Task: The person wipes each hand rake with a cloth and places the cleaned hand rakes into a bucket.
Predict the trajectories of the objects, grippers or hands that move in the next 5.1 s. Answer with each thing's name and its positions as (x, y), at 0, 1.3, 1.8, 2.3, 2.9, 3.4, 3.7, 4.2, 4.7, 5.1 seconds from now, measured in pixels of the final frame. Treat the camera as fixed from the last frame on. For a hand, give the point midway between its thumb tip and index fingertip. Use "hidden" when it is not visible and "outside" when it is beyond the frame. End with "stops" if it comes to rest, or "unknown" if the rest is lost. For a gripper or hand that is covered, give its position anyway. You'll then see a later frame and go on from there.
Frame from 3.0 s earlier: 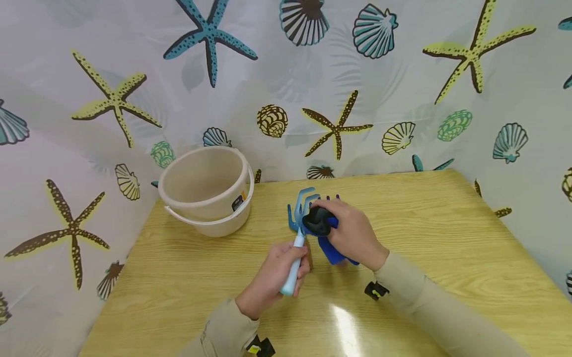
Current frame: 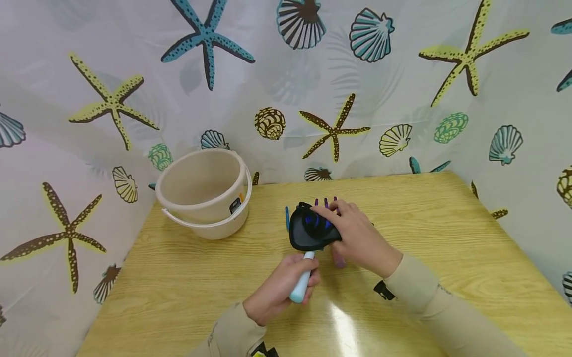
blue and black cloth: (315, 227) (311, 215) (315, 215) (331, 206) (318, 222) (322, 227) (319, 225) (327, 233) (333, 217) (329, 218)
right hand: (322, 220) (315, 212) (318, 228) (333, 212) (324, 223) (328, 226) (320, 221) (329, 227) (336, 198) (328, 202)

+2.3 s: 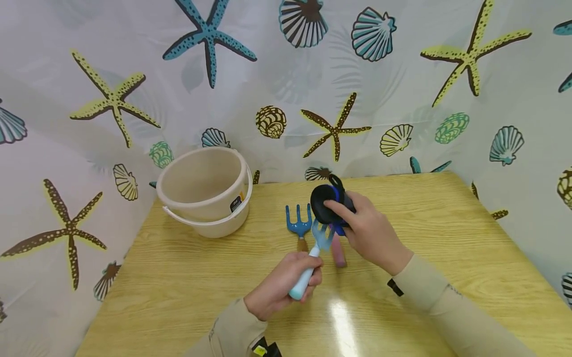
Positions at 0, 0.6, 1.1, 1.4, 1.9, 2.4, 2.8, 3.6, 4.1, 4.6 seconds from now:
light blue plastic hand rake: (315, 253) (312, 252) (309, 249) (308, 249) (305, 249) (313, 254) (313, 254) (311, 255) (313, 257) (304, 278)
blue and black cloth: (332, 205) (319, 221) (323, 226) (319, 224) (328, 232) (334, 216) (330, 217) (346, 204) (311, 231) (314, 244)
right hand: (333, 211) (325, 222) (328, 225) (321, 220) (329, 226) (336, 197) (329, 201) (345, 193) (320, 224) (319, 237)

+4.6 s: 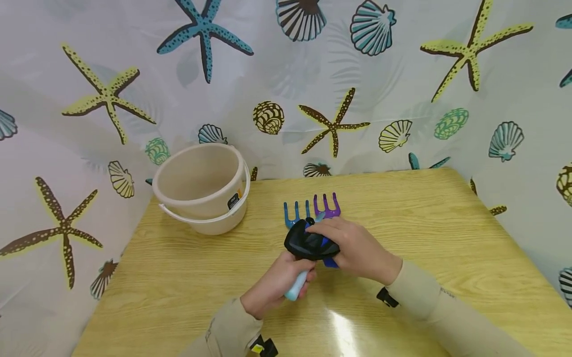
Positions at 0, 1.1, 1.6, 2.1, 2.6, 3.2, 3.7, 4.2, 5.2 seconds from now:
light blue plastic hand rake: (302, 276) (302, 263) (303, 249) (306, 249) (303, 245) (305, 245) (303, 251) (313, 253) (306, 247)
blue and black cloth: (312, 242) (316, 237) (319, 238) (326, 232) (326, 242) (324, 226) (320, 222) (314, 219) (330, 195)
left hand: (319, 254) (315, 255) (314, 248) (315, 250) (314, 243) (314, 246) (312, 251) (322, 255) (310, 251)
right hand: (317, 234) (321, 236) (321, 234) (326, 238) (321, 234) (327, 226) (323, 222) (322, 213) (331, 182)

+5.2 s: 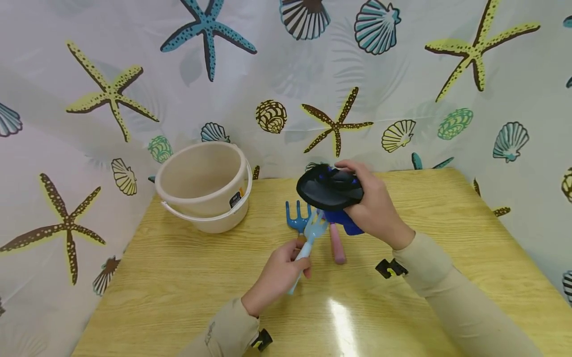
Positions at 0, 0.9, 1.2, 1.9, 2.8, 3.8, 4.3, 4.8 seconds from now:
blue and black cloth: (333, 194) (304, 219) (299, 225) (297, 225) (346, 218) (337, 217) (331, 217) (331, 219)
right hand: (333, 181) (303, 226) (302, 233) (298, 229) (338, 205) unknown

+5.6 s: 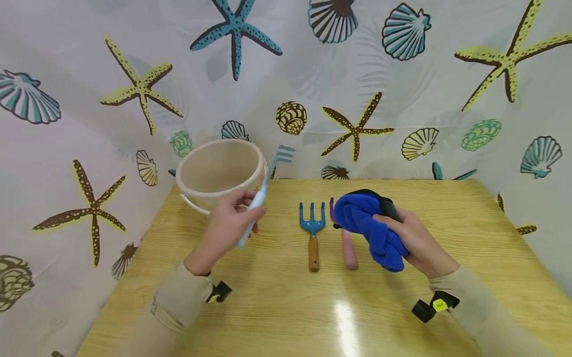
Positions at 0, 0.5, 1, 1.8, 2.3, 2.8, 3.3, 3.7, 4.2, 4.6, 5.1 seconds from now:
light blue plastic hand rake: (261, 195) (207, 170) (222, 180) (208, 188) stops
blue and black cloth: (371, 224) (373, 221) (376, 224) (381, 227) (381, 229) (383, 231) (371, 214) (338, 211) (326, 216) (339, 215) (349, 197)
left hand: (267, 202) (213, 176) (220, 174) (265, 181) (314, 241) (314, 247) (309, 243) (315, 250) stops
right hand: (371, 212) (374, 209) (376, 211) (382, 213) (383, 216) (385, 213) (372, 199) (335, 197) (326, 200) (346, 194) (357, 182)

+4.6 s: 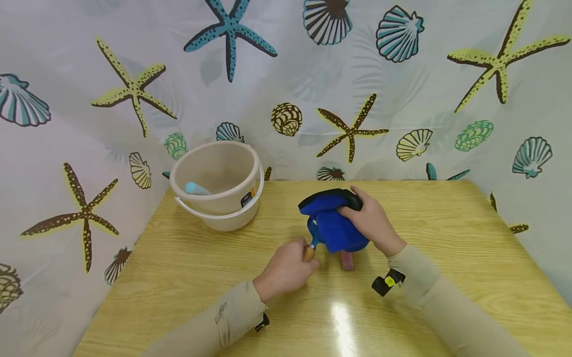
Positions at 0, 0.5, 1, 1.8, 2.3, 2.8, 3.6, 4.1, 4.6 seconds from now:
blue and black cloth: (335, 216) (345, 198) (323, 216) (332, 227) (338, 216) (328, 232) (331, 233) (325, 232) (333, 231)
left hand: (313, 256) (314, 254) (318, 251) (316, 253) (320, 253) (319, 255) (320, 249) (323, 249) (323, 253)
right hand: (342, 195) (352, 183) (325, 213) (326, 217) (331, 200) (326, 221) (322, 218) (325, 216) (329, 216)

